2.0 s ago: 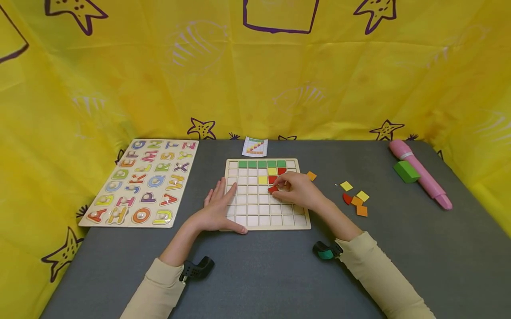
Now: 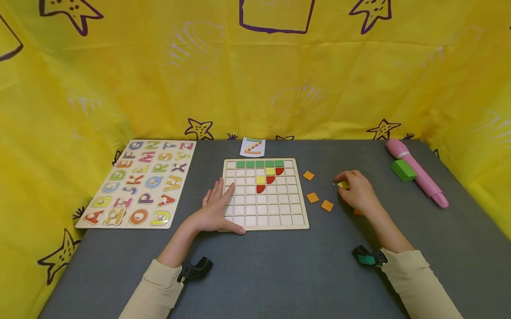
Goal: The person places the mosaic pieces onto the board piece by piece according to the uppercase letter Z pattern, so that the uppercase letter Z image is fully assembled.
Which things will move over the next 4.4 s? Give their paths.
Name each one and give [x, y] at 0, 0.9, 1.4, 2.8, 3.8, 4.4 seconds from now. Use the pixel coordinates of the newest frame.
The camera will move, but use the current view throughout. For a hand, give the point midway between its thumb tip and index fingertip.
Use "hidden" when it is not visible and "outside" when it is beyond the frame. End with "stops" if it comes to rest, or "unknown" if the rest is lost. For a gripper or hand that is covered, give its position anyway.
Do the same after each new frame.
yellow square tile: [343, 185] [318, 188] [279, 189] [250, 189] stops
right hand: [337, 185] [315, 187] [278, 191] [293, 188] [345, 200] [334, 199]

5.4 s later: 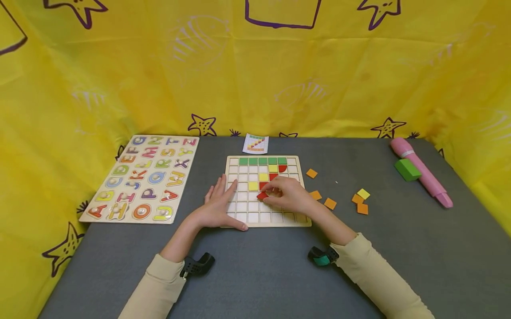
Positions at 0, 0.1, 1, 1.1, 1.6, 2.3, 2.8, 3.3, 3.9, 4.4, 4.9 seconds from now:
yellow square tile: [363, 194] [363, 194] [363, 194] [363, 194] [363, 194] [364, 193] [345, 188] [313, 188] [246, 195] stops
right hand: [260, 198] [255, 198] [254, 194] [256, 193] [288, 188] [354, 190] [342, 188] [310, 190] [246, 198] [243, 197] [276, 180]

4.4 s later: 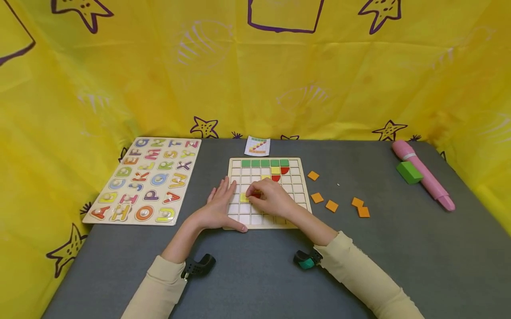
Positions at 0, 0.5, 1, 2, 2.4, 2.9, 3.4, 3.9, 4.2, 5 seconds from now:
orange square tile: [313, 175] [313, 175] [313, 175] [290, 180] [262, 199] [246, 207] stops
right hand: [245, 199] [278, 182] [312, 173] [291, 184] [263, 203] [245, 211] [244, 210] [250, 207] [278, 200] [316, 199]

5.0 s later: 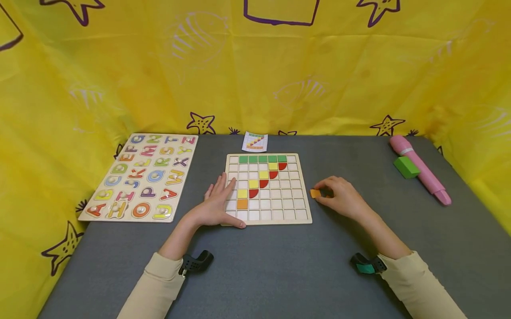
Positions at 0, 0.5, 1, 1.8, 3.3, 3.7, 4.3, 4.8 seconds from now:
orange square tile: [315, 193] [308, 192] [280, 199] [255, 203] stops
orange square tile: [329, 201] [329, 201] [329, 201] [329, 201] [330, 200] [327, 201] [312, 197] [278, 202]
right hand: [314, 195] [308, 195] [279, 203] [254, 206] [319, 201] [321, 201] [308, 199] [274, 205]

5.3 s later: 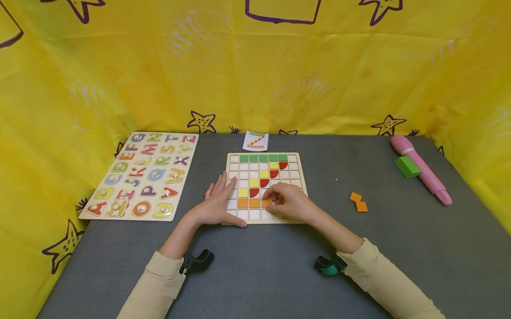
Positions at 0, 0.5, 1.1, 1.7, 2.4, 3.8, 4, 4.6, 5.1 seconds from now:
orange square tile: [355, 198] [355, 198] [349, 198] [343, 198] [327, 203] [278, 203] stops
right hand: [263, 205] [269, 202] [318, 199] [333, 197] [324, 203] [277, 207] [277, 205] [294, 203] [334, 203]

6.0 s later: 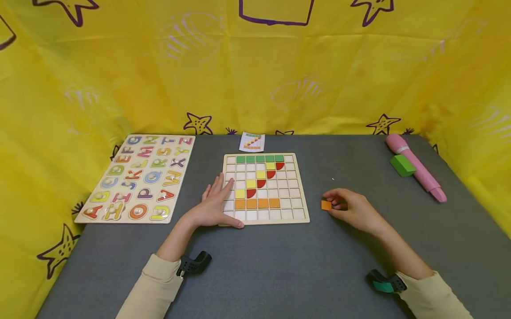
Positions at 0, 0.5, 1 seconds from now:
orange square tile: [327, 205] [318, 203] [299, 202]
right hand: [326, 206] [316, 204] [296, 203]

